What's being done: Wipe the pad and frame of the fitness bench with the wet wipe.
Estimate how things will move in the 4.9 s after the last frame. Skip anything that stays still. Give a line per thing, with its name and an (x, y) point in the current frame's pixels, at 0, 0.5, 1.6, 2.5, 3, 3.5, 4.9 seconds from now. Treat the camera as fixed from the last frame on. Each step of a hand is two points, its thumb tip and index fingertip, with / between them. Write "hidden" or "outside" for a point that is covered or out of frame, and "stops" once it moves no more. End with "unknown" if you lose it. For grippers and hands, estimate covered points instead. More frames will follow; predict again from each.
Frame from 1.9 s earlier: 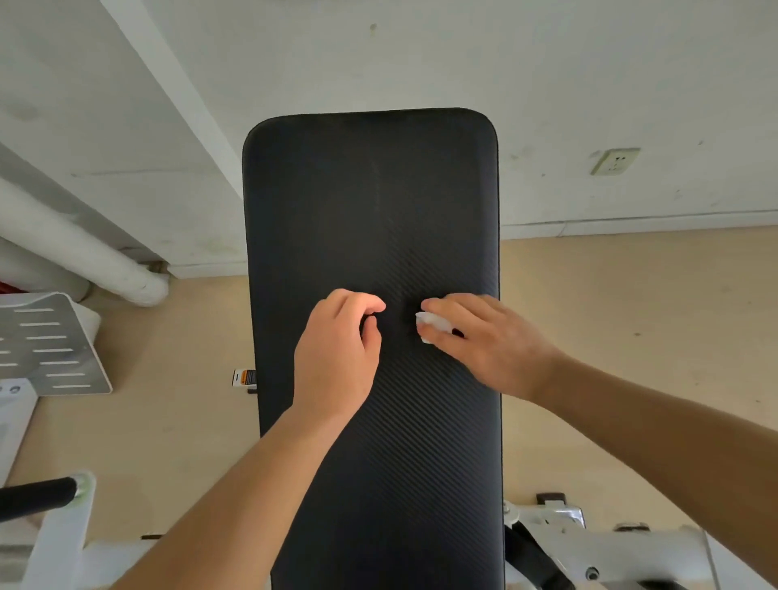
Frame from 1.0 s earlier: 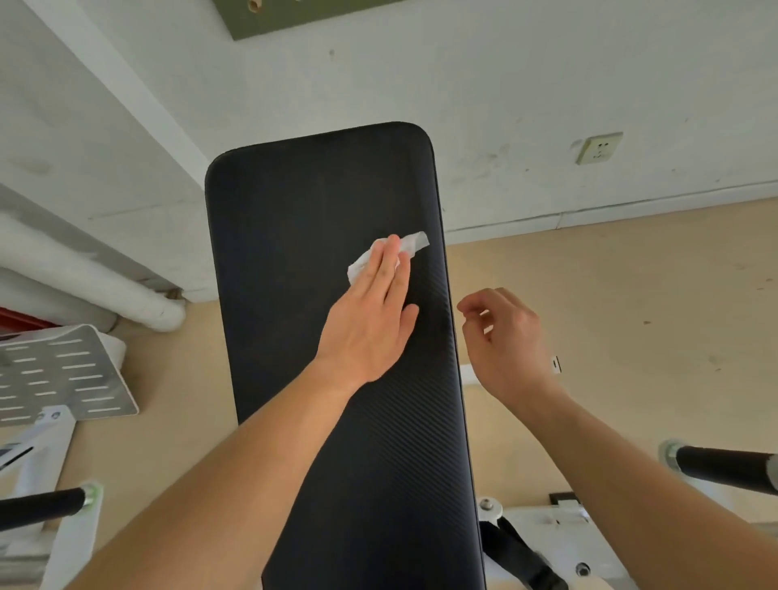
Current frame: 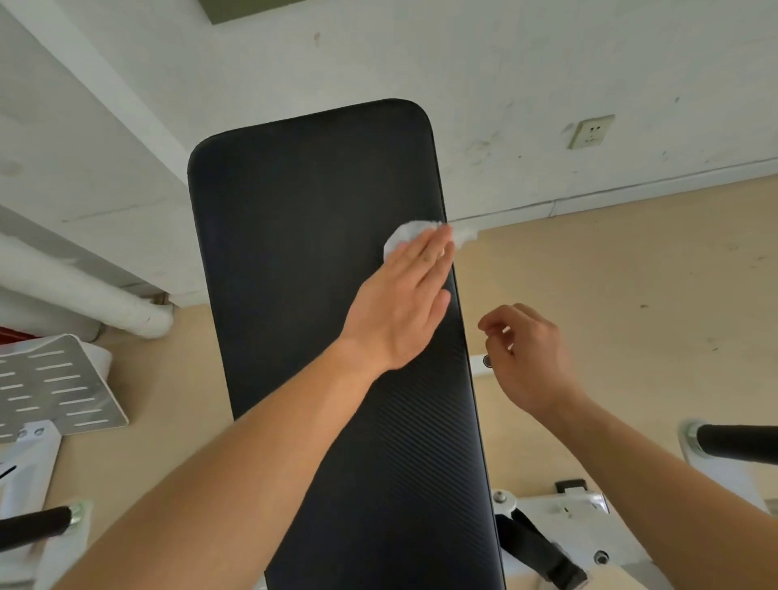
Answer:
white wet wipe: (421, 234) (429, 309) (374, 460) (248, 363) (231, 315) (264, 360) (406, 467)
left hand: (443, 287)/(440, 240) (446, 368)/(451, 313) (386, 526)/(392, 466) (287, 415)/(263, 363) (267, 366)/(245, 317) (304, 405)/(280, 351) (390, 527)/(420, 481)
right hand: (498, 329)/(481, 331) (516, 366)/(495, 364) (443, 414)/(427, 382) (412, 433)/(398, 409) (380, 429)/(364, 409) (396, 453)/(380, 432) (463, 479)/(451, 437)

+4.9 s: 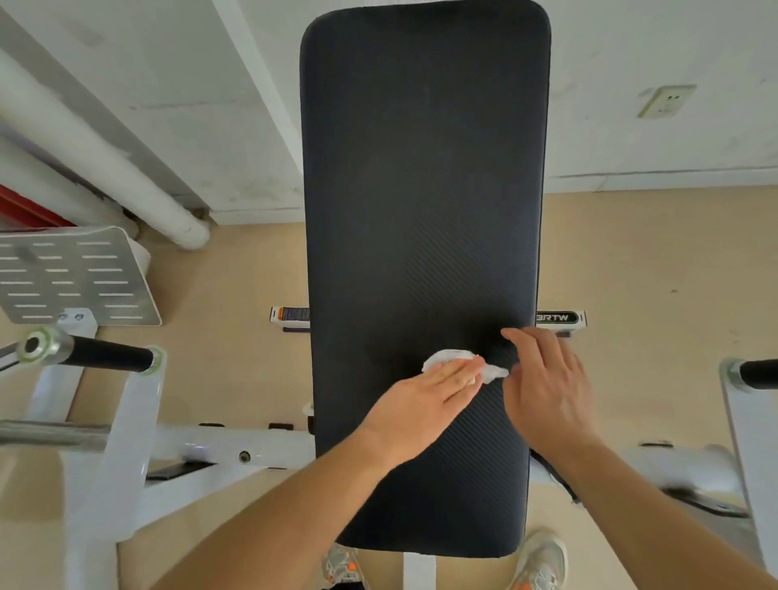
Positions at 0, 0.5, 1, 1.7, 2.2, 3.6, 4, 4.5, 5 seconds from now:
white wet wipe: (459, 361) (494, 373) (506, 313) (492, 391) (492, 275) (514, 468) (498, 548) (476, 540) (455, 545)
left hand: (437, 410)/(473, 373) (487, 372)/(494, 368) (406, 345)/(413, 327) (445, 327)/(454, 315) (427, 283)/(434, 268) (428, 511)/(429, 496) (410, 539)/(411, 524) (408, 532)/(407, 515) (383, 524)/(381, 507)
right hand: (522, 367)/(512, 334) (501, 381)/(491, 360) (510, 340)/(495, 308) (480, 453)/(475, 395) (466, 316)/(470, 258) (485, 499)/(507, 448) outside/(479, 544) outside/(457, 538) outside/(438, 543)

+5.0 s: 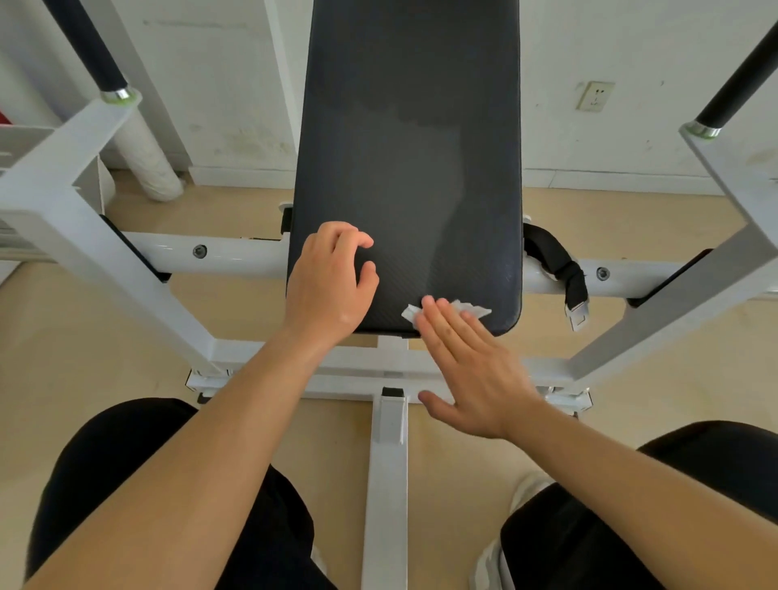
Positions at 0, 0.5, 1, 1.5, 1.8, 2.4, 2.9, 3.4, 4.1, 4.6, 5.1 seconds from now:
white wet wipe: (446, 310) (416, 300) (454, 226) (400, 245) (432, 142) (407, 232) (379, 305) (370, 283) (371, 288) (365, 274) (345, 281)
left hand: (366, 264)/(365, 246) (339, 263)/(335, 247) (360, 226)/(357, 209) (336, 174)/(334, 161) (320, 220)/(318, 205) (326, 298)/(325, 279) (372, 317)/(363, 287) (345, 285)/(344, 279) (359, 284)/(362, 273) (350, 285)/(356, 273) (341, 282)/(338, 280)
right hand: (422, 386)/(425, 314) (397, 378)/(395, 306) (417, 279)/(436, 223) (392, 322)/(386, 251) (399, 193)/(415, 140) (385, 301)/(394, 233) (395, 314)/(387, 303) (409, 283)/(400, 286) (421, 265)/(408, 266) stops

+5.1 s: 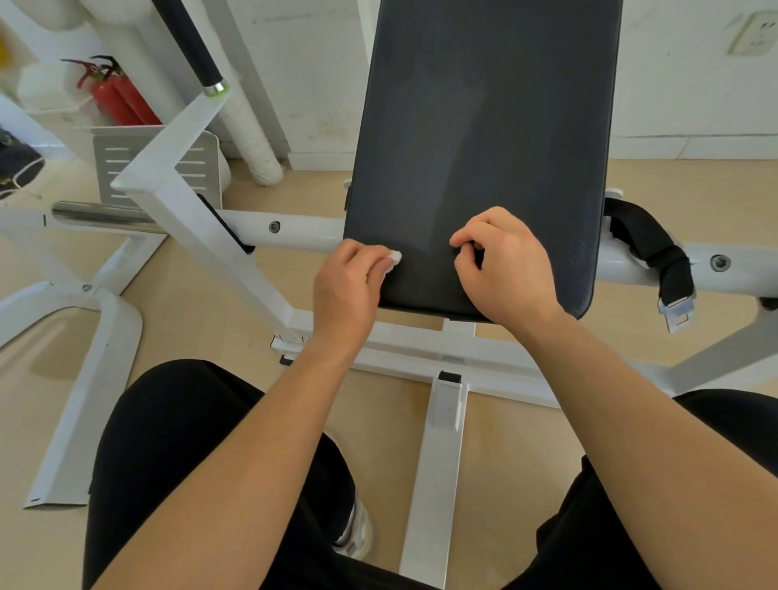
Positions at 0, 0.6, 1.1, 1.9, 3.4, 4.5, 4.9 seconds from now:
white wet wipe: (393, 258) (416, 280) (395, 268) (393, 225) (448, 212) (426, 209) (397, 99)
left hand: (389, 259)/(387, 257) (412, 286)/(410, 284) (390, 269)/(387, 268) (384, 232)/(391, 226) (446, 213)/(444, 219) (420, 255)/(430, 216) (411, 143)/(401, 104)
right hand: (470, 243)/(456, 244) (469, 247)/(455, 248) (467, 247)/(451, 248) (474, 241)/(459, 241) (481, 233)/(470, 236) (479, 221)/(470, 222) (486, 214)/(476, 215)

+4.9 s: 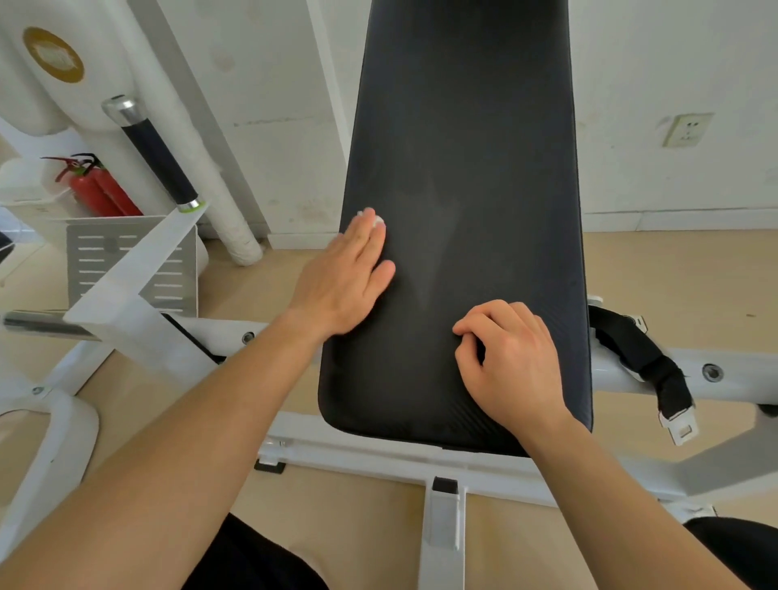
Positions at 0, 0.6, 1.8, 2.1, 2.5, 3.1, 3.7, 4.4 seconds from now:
white wet wipe: (373, 219) (379, 224) (367, 239) (362, 162) (370, 192) (433, 158) (446, 224) (406, 93)
left hand: (390, 262)/(377, 221) (396, 266)/(385, 231) (379, 284)/(367, 239) (378, 196)/(364, 165) (383, 234)/(373, 196) (445, 193)/(433, 167) (432, 272)/(443, 230) (413, 126)/(407, 98)
right hand: (472, 334)/(462, 333) (475, 336)/(466, 333) (451, 330)/(441, 330) (452, 323)/(442, 322) (462, 321)/(452, 319) (511, 310)/(499, 308) (500, 309)/(488, 308) (493, 239)/(485, 237)

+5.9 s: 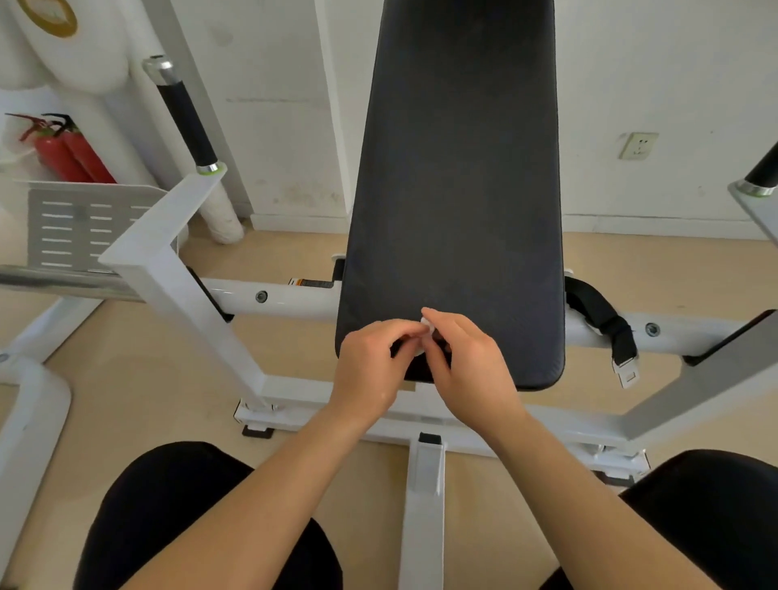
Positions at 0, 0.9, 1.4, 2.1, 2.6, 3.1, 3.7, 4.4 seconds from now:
white wet wipe: (425, 328) (411, 277) hidden hidden (346, 360) (435, 369) (554, 380) (551, 262)
left hand: (417, 337)/(424, 326) (330, 280)/(338, 270) (274, 293)/(281, 285) (280, 284)/(285, 281) (331, 330)/(334, 320) (426, 371)/(427, 369) (545, 357)/(544, 366) (534, 226)/(539, 234)
right hand: (427, 340)/(425, 311) (422, 293)/(413, 287) (354, 345)/(331, 340) (345, 238)/(340, 242) (374, 381)/(356, 371) (449, 383)/(440, 379) (572, 386)/(566, 384) (566, 262)/(555, 258)

